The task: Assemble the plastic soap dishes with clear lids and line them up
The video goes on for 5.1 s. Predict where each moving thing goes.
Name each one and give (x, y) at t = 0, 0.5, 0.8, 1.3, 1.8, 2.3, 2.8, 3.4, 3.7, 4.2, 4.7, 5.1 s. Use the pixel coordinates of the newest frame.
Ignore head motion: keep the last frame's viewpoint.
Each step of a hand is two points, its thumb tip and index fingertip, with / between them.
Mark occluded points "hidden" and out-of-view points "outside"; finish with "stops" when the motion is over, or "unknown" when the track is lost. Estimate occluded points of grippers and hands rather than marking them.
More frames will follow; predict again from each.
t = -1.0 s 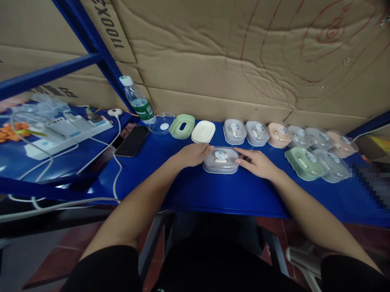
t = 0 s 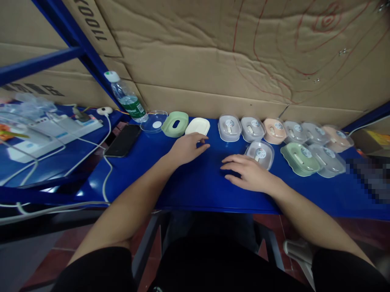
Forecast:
gray slotted soap dish body: (259, 157) (276, 154) stops
green slotted soap dish body: (175, 124) (175, 124) (175, 124) (175, 124) (184, 125) (215, 140) (218, 158) stops
clear lid with round sticker: (260, 153) (277, 150) stops
clear lid with round sticker: (155, 122) (155, 122) (155, 122) (155, 122) (155, 122) (155, 122) (155, 122) (155, 122) (155, 122) (187, 120) (218, 153) (216, 156)
cream soap dish tray: (197, 127) (197, 127) (197, 127) (208, 153) (210, 157) (215, 168) (215, 168) (217, 162) (217, 160) (217, 160) hidden hidden
left hand: (208, 146)/(208, 141) (181, 126)/(177, 121) (190, 131)/(186, 125) (205, 145)/(198, 148) (184, 136)/(183, 133) (208, 134)/(200, 136) (214, 148)/(213, 145) (214, 159)/(211, 151) (190, 133)/(184, 129) (184, 124)/(182, 124) (211, 135)/(214, 140) (211, 144)/(207, 152)
right hand: (227, 175)/(220, 170) (237, 158)/(241, 149) (233, 164)/(235, 152) (233, 166)/(230, 154) (220, 176)/(214, 162) (231, 158)/(236, 134) (229, 170)/(228, 147) (230, 172)/(225, 148) (230, 172)/(225, 148) (228, 171)/(231, 136) (228, 174)/(229, 141) (226, 171)/(221, 145)

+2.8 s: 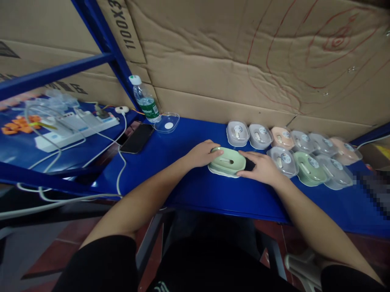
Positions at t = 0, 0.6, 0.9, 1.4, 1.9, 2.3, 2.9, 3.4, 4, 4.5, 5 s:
green slotted soap dish body: (227, 161) (226, 163) (225, 163) (225, 163) (227, 165) (224, 163) (222, 158) (212, 134) (221, 133) (223, 132) (224, 131)
clear lid with round sticker: (167, 123) (167, 123) (167, 123) (200, 123) (228, 156) (224, 159) (222, 154) (213, 131) (221, 129) (224, 128) (225, 128)
cream soap dish tray: (224, 172) (225, 164) (225, 163) (225, 163) hidden hidden hidden hidden hidden hidden hidden
left hand: (222, 151)/(221, 149) (222, 162)/(218, 154) (200, 135)/(194, 131) (196, 127)/(194, 126) (221, 138)/(223, 143) (220, 147)/(215, 154) (216, 145)/(212, 149) (208, 133)/(199, 146) (218, 146)/(215, 127) (222, 143)/(220, 124) (213, 143)/(206, 132)
right hand: (235, 174)/(236, 151) (236, 176)/(233, 152) (236, 175)/(233, 152) (235, 174)/(239, 141) (235, 177)/(239, 145) (233, 174)/(230, 148) (234, 168)/(232, 146) (235, 168)/(231, 152) (232, 168)/(228, 155) (247, 150)/(249, 130) (233, 155)/(231, 147)

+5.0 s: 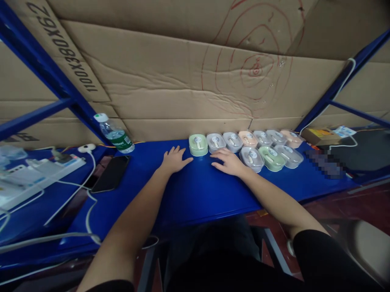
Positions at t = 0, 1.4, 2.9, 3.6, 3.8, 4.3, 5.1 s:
gray slotted soap dish body: (251, 160) (249, 164) (221, 165) (218, 168) (217, 168) (218, 168) (211, 161)
clear lid with round sticker: (252, 157) (249, 161) (220, 160) (145, 124) (154, 146) (150, 149) (145, 150)
cream soap dish tray: hidden hidden hidden hidden hidden (222, 168) (214, 162)
right hand: (211, 164)/(208, 158) (232, 152)/(237, 145) (221, 171)/(215, 153) (214, 175)/(209, 155) (214, 177)/(208, 160) (222, 180)/(212, 160) (212, 174)/(208, 156)

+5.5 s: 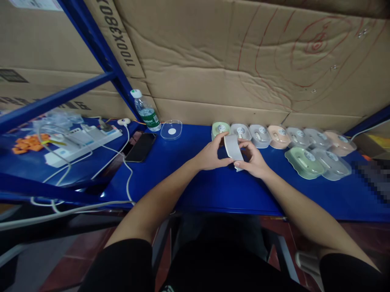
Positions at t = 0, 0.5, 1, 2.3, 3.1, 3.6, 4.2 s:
gray slotted soap dish body: (234, 151) (239, 151) (239, 145) (189, 134) (185, 136) (182, 141) (188, 132)
cream soap dish tray: (228, 148) (195, 144) (209, 156) (203, 142) (204, 143) (205, 141) (208, 139)
left hand: (233, 162)/(231, 132) (205, 139)/(192, 129) (227, 153)/(224, 138) (186, 147)/(186, 148) (177, 147)/(177, 146) (175, 152)/(176, 148) (201, 150)/(192, 142)
right hand: (233, 164)/(237, 150) (242, 154)/(236, 144) (252, 142)/(235, 138) (206, 161)/(204, 149) (208, 155)/(205, 150) (209, 152)/(207, 148) (210, 153)/(206, 145)

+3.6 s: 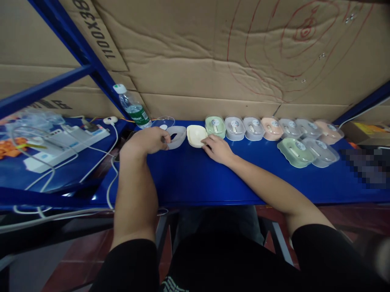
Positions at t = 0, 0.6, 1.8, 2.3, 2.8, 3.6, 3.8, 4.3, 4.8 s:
gray slotted soap dish body: (174, 137) (180, 127) (180, 125) (182, 125) (182, 124) (187, 127) (187, 126) (180, 126) (180, 126)
green slotted soap dish body: (215, 127) (215, 127) (215, 127) (221, 136) (218, 147) (213, 155) stops
clear lid with round sticker: (215, 124) (215, 124) (215, 124) (221, 133) (219, 143) (214, 151) (213, 152) (213, 152) (233, 130)
cream soap dish tray: (197, 135) (200, 133) (204, 128) stops
left hand: (168, 149)/(169, 145) (195, 145)/(185, 138) (190, 136)/(179, 128) (190, 135)/(181, 127) (200, 140)/(192, 127) (192, 128)/(182, 124) (193, 130)/(184, 127) (202, 139)/(204, 136) (215, 143)/(221, 128)
right hand: (203, 147)/(201, 143) (204, 148)/(199, 140) (223, 146)/(222, 131) (220, 149)/(218, 133) (217, 158)/(214, 147) (215, 173)/(207, 147) (215, 175)/(207, 149) (215, 173)/(207, 145) (251, 130)/(229, 132)

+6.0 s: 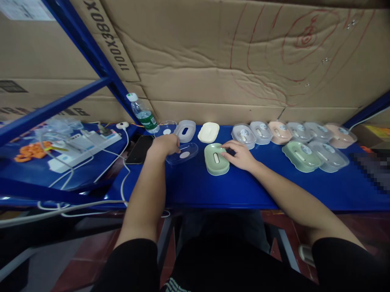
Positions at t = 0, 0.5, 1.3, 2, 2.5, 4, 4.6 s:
green slotted soap dish body: (216, 159) (216, 159) (216, 159) (220, 146) (221, 145) (224, 128) (185, 128)
clear lid with round sticker: (183, 153) (169, 126) (166, 130) (165, 129) (165, 129) (165, 129) hidden
cream soap dish tray: (216, 158) (216, 158) (215, 159) (219, 146) (220, 145) (221, 157) (220, 154)
left hand: (178, 153)/(177, 148) (160, 127)/(159, 131) (170, 135)/(165, 133) (220, 162)/(220, 134) (220, 167)/(223, 136) (215, 144)/(211, 142) (184, 138)/(179, 136)
right hand: (221, 153)/(219, 149) (221, 153)/(220, 150) (218, 164)/(215, 149) (219, 159)/(220, 150) (218, 159)/(223, 151) (230, 142)/(237, 123) (218, 176)/(214, 161)

